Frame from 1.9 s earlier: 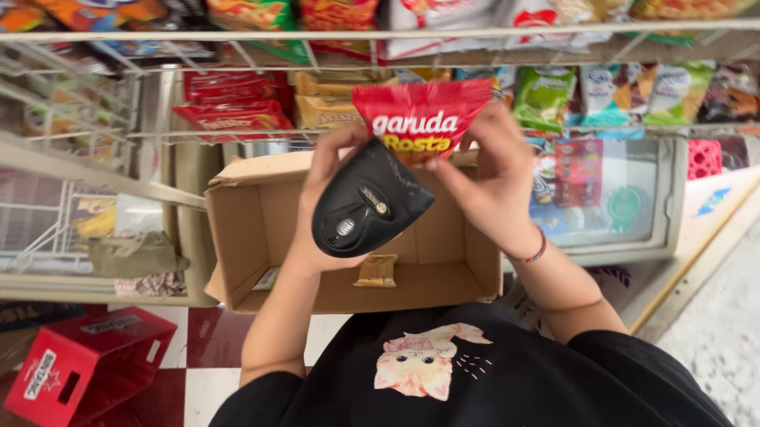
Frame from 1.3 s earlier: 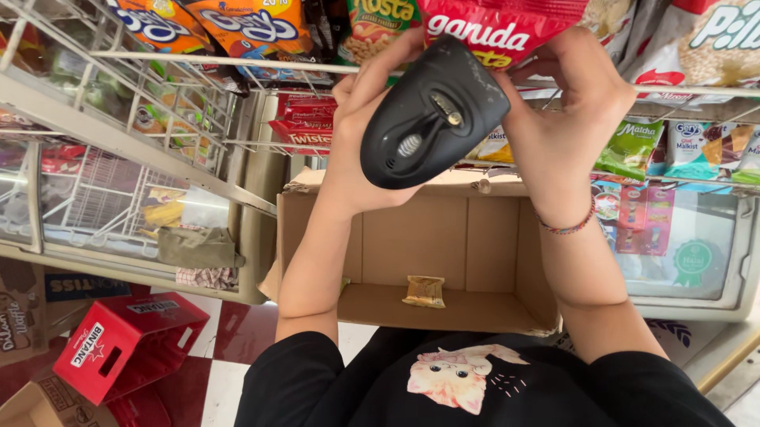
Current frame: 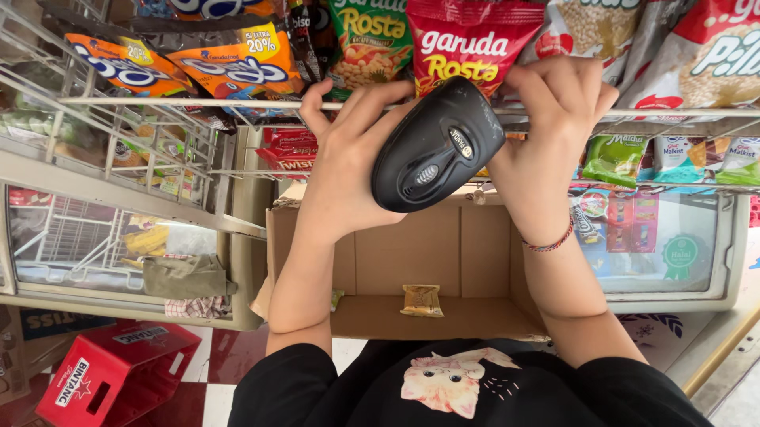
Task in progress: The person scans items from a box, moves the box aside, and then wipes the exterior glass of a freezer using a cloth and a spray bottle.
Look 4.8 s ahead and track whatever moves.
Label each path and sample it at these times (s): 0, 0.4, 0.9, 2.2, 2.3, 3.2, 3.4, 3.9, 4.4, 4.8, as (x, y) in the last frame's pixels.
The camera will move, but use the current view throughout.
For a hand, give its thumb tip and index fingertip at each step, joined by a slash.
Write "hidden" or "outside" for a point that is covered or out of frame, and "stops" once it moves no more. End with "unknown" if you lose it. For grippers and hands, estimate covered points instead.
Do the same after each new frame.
black barcode scanner: (438, 147) (420, 159) (401, 269) (386, 256) (377, 257) (357, 288) (336, 276) (376, 277) (391, 245) (394, 194)
gold Twister snack packet: (422, 301) (422, 301) (422, 301) (428, 262) (421, 256) (418, 253) (397, 266) (406, 302) (449, 230) (456, 176)
left hand: (428, 191)/(421, 109) (427, 188)/(405, 127) (403, 291)/(398, 275) (396, 287)/(397, 269) (392, 285)/(391, 265) (364, 314)/(358, 299) (352, 307)/(356, 280) (376, 313)/(379, 265) (403, 279)/(396, 234) (404, 220)/(394, 177)
right hand: (480, 104)/(503, 86) (494, 121)/(534, 109) (452, 275)/(452, 264) (428, 287)/(419, 271) (427, 285)/(420, 267) (425, 278)/(441, 264) (404, 293)/(414, 289) (419, 290)/(418, 256) (461, 243)/(468, 221) (462, 195)/(477, 179)

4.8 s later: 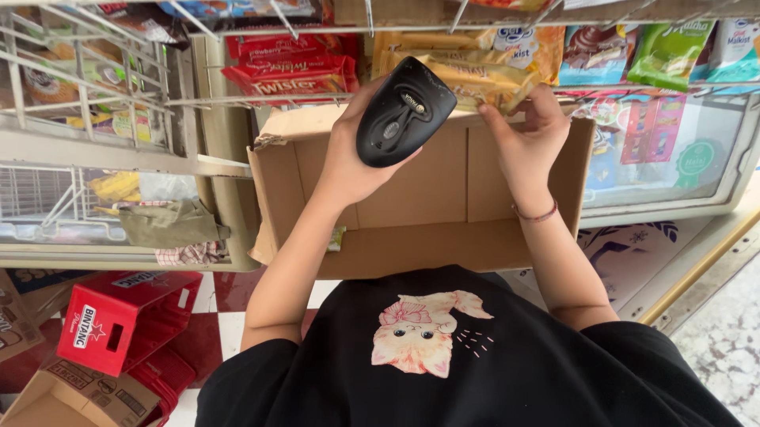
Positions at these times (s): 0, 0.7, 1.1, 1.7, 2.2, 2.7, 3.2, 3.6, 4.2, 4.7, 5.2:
black barcode scanner: (404, 113) (395, 100) (397, 107) (299, 186) (305, 204) (306, 206) (341, 213) (415, 220) (433, 209) (489, 227) (541, 233)
gold Twister snack packet: (477, 83) (441, 66) (426, 72) stops
green and white Malkist packet: (336, 240) (336, 240) (336, 240) hidden hidden hidden (380, 190) (438, 179) (514, 179) (566, 180) (565, 172)
left hand: (417, 145)/(403, 89) (404, 128)/(396, 82) (396, 130)/(390, 87) (322, 203)/(305, 192) (320, 222)/(305, 211) (320, 226)/(306, 211) (354, 240)/(350, 223) (417, 254)/(415, 200) (442, 237)/(436, 214) (493, 252)/(487, 226) (552, 267)/(547, 207)
right hand: (483, 107)/(503, 86) (478, 82)/(492, 78) (481, 87)/(485, 81) (383, 191)/(375, 179) (347, 244)/(337, 233) (347, 232)/(339, 225) (406, 177)/(395, 172) (467, 189)/(432, 173) (507, 186)/(498, 169) (574, 185)/(548, 162) (574, 199)/(577, 152)

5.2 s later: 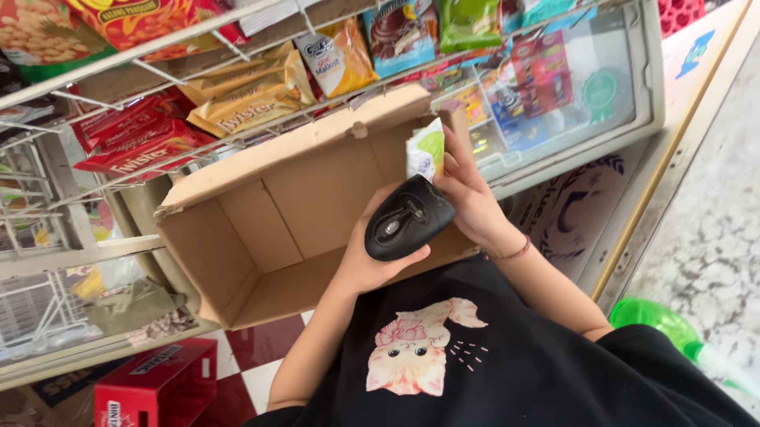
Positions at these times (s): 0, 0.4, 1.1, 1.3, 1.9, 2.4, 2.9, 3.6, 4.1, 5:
black barcode scanner: (408, 219) (430, 129) (454, 74) (436, 96) (252, 251) (215, 266) (138, 416) outside outside outside
green and white Malkist packet: (426, 154) (450, 73) (449, 20) (448, 22) (452, 12) (452, 12) hidden hidden hidden hidden
large long cardboard box: (315, 213) (315, 213) (315, 213) (315, 213) (327, 213) (342, 216) (249, 311) outside outside outside
left hand: (427, 249)/(408, 193) (456, 154)/(420, 113) (479, 103)/(446, 55) (461, 121)/(431, 84) (277, 258)/(254, 258) (239, 276)/(224, 286) (168, 415)/outside outside outside outside
right hand: (439, 177)/(434, 133) (466, 121)/(477, 85) (482, 35)/(479, 10) (468, 40)/(474, 10) (440, 153)/(466, 145) (460, 142)/(474, 141) (368, 192)/(371, 184) (142, 380)/(145, 370) outside outside

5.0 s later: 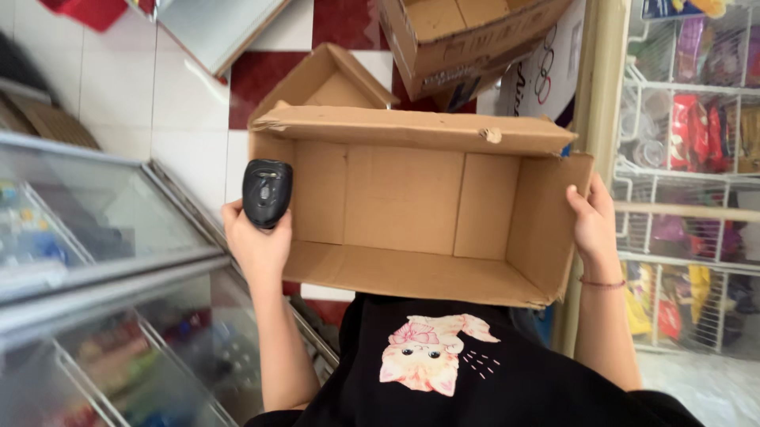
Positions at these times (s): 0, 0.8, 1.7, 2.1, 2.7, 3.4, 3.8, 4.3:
black barcode scanner: (266, 193) (335, 34) outside outside outside outside outside hidden
large long cardboard box: (410, 204) (416, 41) outside outside outside outside outside outside
left hand: (285, 209)/(268, 204) (335, 56)/(331, 46) outside outside outside (336, 138)/(322, 119) (368, 85)/(353, 78) (359, 116)/(351, 103)
right hand: (568, 189)/(567, 171) (533, 115)/(540, 105) (560, 17)/(555, 22) (547, 1)/(562, 9) outside outside (414, 20)/outside outside

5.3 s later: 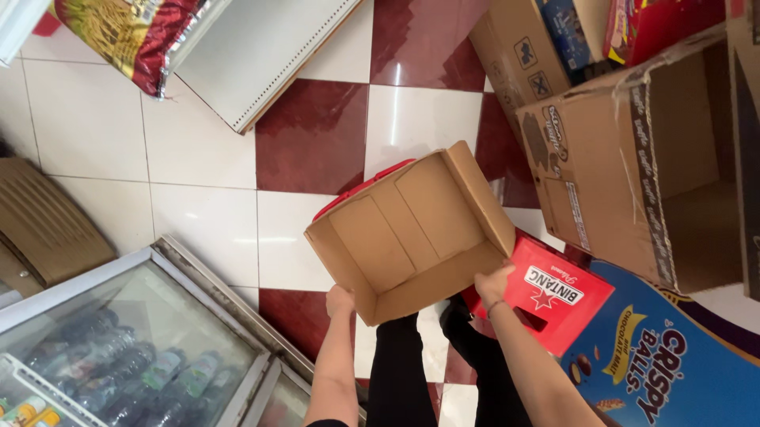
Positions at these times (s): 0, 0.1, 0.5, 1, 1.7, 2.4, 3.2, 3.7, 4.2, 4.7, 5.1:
small shallow cardboard box: (410, 234) (407, 229) (397, 230) (415, 124) (405, 135) (404, 146) (392, 159) (353, 182) (246, 237) (159, 195) (157, 189)
red plastic basket: (362, 190) (362, 190) (371, 214) (382, 244) (389, 236) (313, 228) (268, 227) (245, 81) stops
left hand: (355, 284)/(344, 288) (353, 281)/(345, 284) (339, 289)/(335, 292) (337, 254)/(337, 249) (405, 275)/(402, 263) (322, 262)/(314, 254) (310, 262)/(286, 287) (257, 247)/(242, 235) (245, 346)/(244, 339) (169, 280)/(146, 280) (157, 278)/(133, 272)
right hand: (475, 264)/(509, 246) (476, 264)/(512, 248) (463, 258)/(464, 254) (479, 193)/(484, 184) (466, 185)/(463, 177) (466, 200)/(464, 195) (453, 218)/(449, 214) (404, 236)/(402, 233) (295, 274)/(292, 267) (183, 232)/(184, 233) (177, 231)/(179, 230)

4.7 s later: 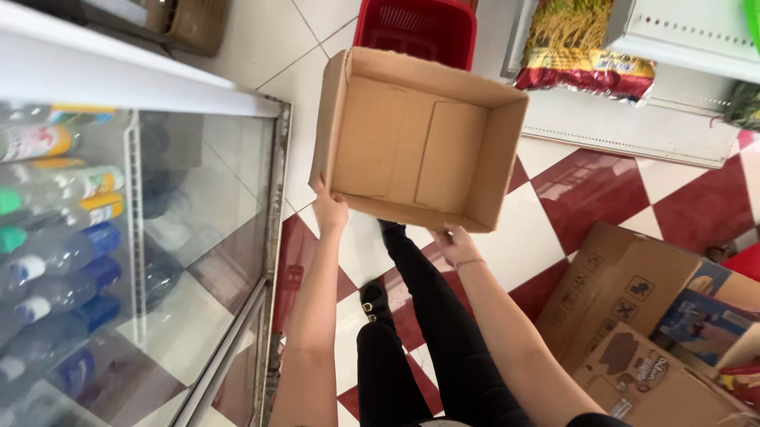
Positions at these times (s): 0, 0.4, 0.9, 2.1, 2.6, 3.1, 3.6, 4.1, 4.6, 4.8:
small shallow cardboard box: (418, 140) (411, 124) (381, 120) (369, 34) outside outside outside stops
left hand: (337, 196)/(315, 172) (324, 180)/(305, 150) (313, 203)/(285, 181) (276, 129)/(250, 95) (278, 67)/(249, 27) (322, 48)/(285, 12) (354, 48)/(341, 22) (301, 137)/(283, 96) outside outside
right hand: (440, 210)/(430, 206) (420, 193)/(413, 188) (423, 181)/(419, 176) (414, 108)/(409, 105) (421, 53)/(413, 53) (437, 7)/(436, 0) outside outside (203, 387)/(182, 386) outside

